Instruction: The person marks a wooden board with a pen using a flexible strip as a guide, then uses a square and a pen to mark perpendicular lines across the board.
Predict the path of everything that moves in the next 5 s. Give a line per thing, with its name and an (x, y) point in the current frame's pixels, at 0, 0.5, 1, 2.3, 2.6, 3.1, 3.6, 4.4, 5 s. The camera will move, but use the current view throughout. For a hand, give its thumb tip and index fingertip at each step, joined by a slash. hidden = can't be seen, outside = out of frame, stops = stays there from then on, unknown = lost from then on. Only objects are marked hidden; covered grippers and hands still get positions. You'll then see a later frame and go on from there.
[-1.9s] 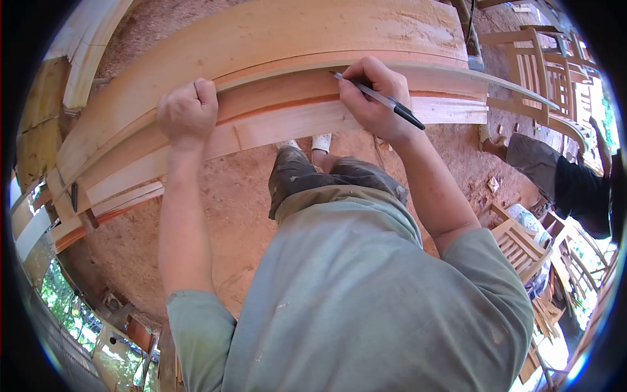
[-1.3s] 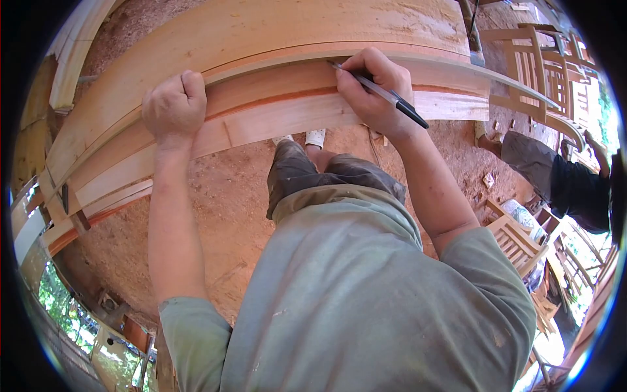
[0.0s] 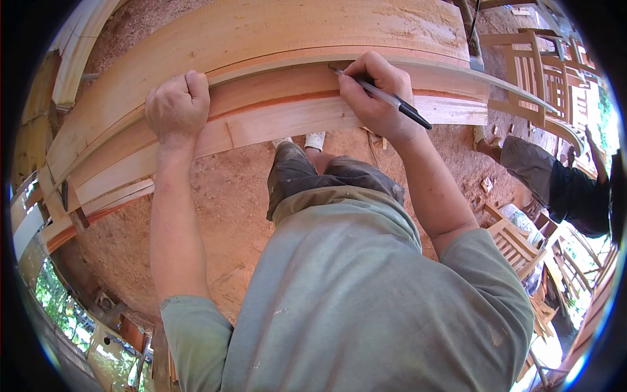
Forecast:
black-capped ballpoint pen: (383, 97) (380, 96) (367, 96) (349, 99) (347, 100) (350, 99) (345, 84) (244, 90) (239, 90)
left hand: (192, 71)/(190, 90) (192, 71)/(190, 90) (195, 70)/(193, 89) (195, 70)/(194, 89) (195, 70)/(194, 89) (196, 70)/(195, 88) (203, 68)/(202, 85) (216, 62)/(217, 77) (210, 63)/(211, 80)
right hand: (345, 78)/(352, 77) (345, 78)/(354, 78) (327, 83)/(331, 80) (311, 84)/(316, 81) (311, 83)/(316, 81) (311, 83)/(318, 81) (308, 65)/(310, 50) (233, 84)/(230, 67) (232, 89)/(233, 74)

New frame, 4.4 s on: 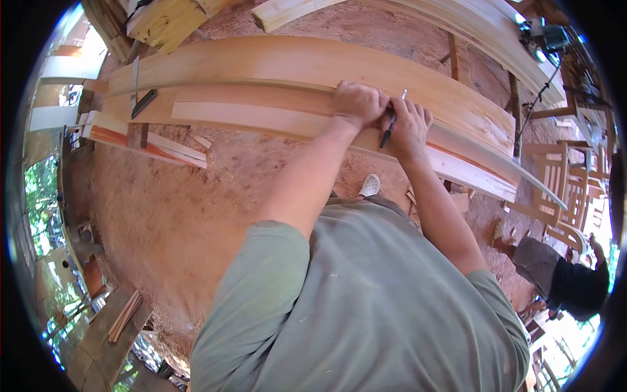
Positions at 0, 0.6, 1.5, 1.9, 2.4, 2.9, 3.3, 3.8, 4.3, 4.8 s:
black-capped ballpoint pen: (393, 121) (389, 119) (403, 123) (405, 123) (405, 125) (405, 125) (414, 133) (327, 120) stops
long thin flexible wooden strip: (392, 105) (393, 107) (314, 86) (316, 88) (322, 89) (329, 90) (331, 89) (336, 90) (330, 91) (329, 90)
left hand: (382, 93)/(371, 102) (380, 91)/(368, 101) (255, 69)/(249, 79) (257, 70)/(250, 83) (256, 73)/(250, 85) (255, 75)/(249, 85) (253, 73)/(247, 83) stops
right hand: (388, 113)/(391, 102) (385, 116)/(391, 107) (389, 115)/(398, 105) (391, 115)/(400, 105) (392, 118)/(399, 108) (392, 115)/(399, 107) (400, 109)/(407, 105) (311, 103)/(314, 100) stops

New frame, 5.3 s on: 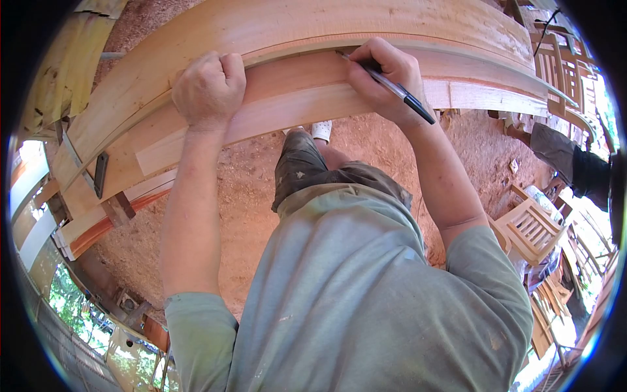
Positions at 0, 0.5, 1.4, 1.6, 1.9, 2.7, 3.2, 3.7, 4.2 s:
black-capped ballpoint pen: (388, 85) (391, 85) (353, 87) (354, 87) (354, 87) (354, 88) (313, 111) (156, 147) (156, 141)
long thin flexible wooden strip: (360, 40) (360, 40) (353, 39) (355, 39) (354, 40) (356, 40) (332, 52) (291, 49) (292, 53)
left hand: (224, 55)/(221, 73) (225, 54)/(221, 73) (228, 54)/(224, 72) (228, 54)/(225, 72) (229, 53)/(225, 72) (230, 52)/(225, 73) (243, 53)/(242, 70) (260, 56)/(257, 72) (261, 58)/(258, 71)
right hand: (353, 65)/(358, 61) (354, 65)/(357, 61) (319, 71)/(321, 64) (318, 72)/(322, 64) (319, 72)/(321, 64) (319, 73)/(322, 67) (268, 102)/(263, 82) (144, 149)/(141, 132) (145, 142)/(146, 127)

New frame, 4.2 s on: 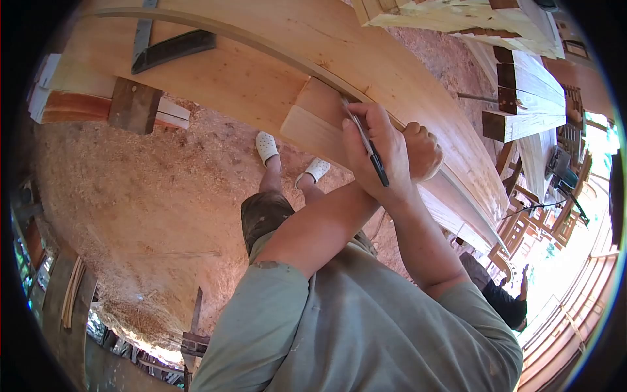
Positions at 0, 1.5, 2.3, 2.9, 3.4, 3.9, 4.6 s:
black-capped ballpoint pen: (366, 142) (369, 141) (369, 141) (371, 146) (350, 127) stops
right hand: (350, 125)/(353, 110) (349, 121)/(353, 109) (349, 120)/(352, 107) (349, 124)/(354, 113) (331, 112)/(335, 98) stops

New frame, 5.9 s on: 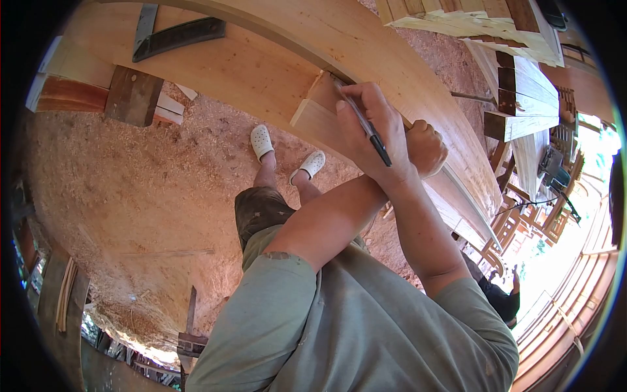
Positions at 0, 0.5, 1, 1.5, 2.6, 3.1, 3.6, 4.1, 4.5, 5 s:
black-capped ballpoint pen: (365, 122) (432, 187) (467, 232) (453, 224) (456, 225) (451, 225) (455, 221) (481, 217) (475, 230) (467, 246)
long thin flexible wooden strip: (454, 177) (452, 176) (417, 143) (404, 129) (405, 73) (430, 76) stops
metal try square with black handle: (159, 39) (159, 39) (159, 39) (159, 39) (159, 39) (159, 39) (188, 21) (270, 80) (481, 281) (491, 275)
left hand: (436, 156)/(427, 155) (434, 155)/(427, 157) (437, 146)/(422, 147) (433, 133)/(411, 133) (426, 44)/(418, 24) (218, 3)/outside (210, 51)/(209, 33) (269, 66)/(266, 49) (469, 310)/(477, 299) (536, 209)/(516, 216)
right hand: (344, 109)/(349, 96) (421, 161)/(422, 139) (466, 220)/(474, 217) (453, 219)/(462, 216) (457, 217)/(462, 214) (453, 217)/(459, 214) (459, 213)/(463, 213) (487, 209)/(480, 197) (468, 216)/(463, 209) (466, 244)/(477, 234)

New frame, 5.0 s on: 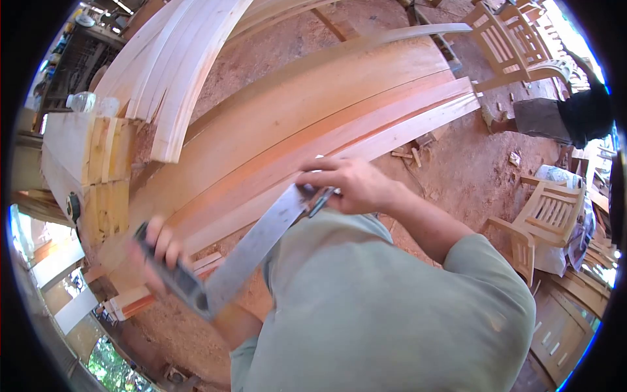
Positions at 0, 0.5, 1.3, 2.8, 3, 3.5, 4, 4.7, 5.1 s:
black-capped ballpoint pen: (321, 200) (319, 219) (325, 216) (195, 174) (194, 175) (196, 175) (194, 177) (193, 178) (142, 215)
metal try square with black handle: (230, 269) (204, 212) (192, 212) (186, 248) stops
left hand: (128, 236)/(149, 239) (158, 206)/(174, 202) (192, 208)/(179, 216) (205, 207)/(201, 205) (203, 206)/(198, 203) (198, 206)/(196, 201) (198, 206)/(197, 201) (199, 207)/(196, 201) (200, 202)/(200, 199)
right hand: (329, 193)/(304, 181) (321, 215)/(307, 209) (307, 224)/(299, 217) (199, 189)/(202, 188) (198, 191)/(202, 191) (198, 190)/(202, 191) (198, 191)/(201, 192) (197, 191)/(200, 192) (138, 215)/(143, 214)

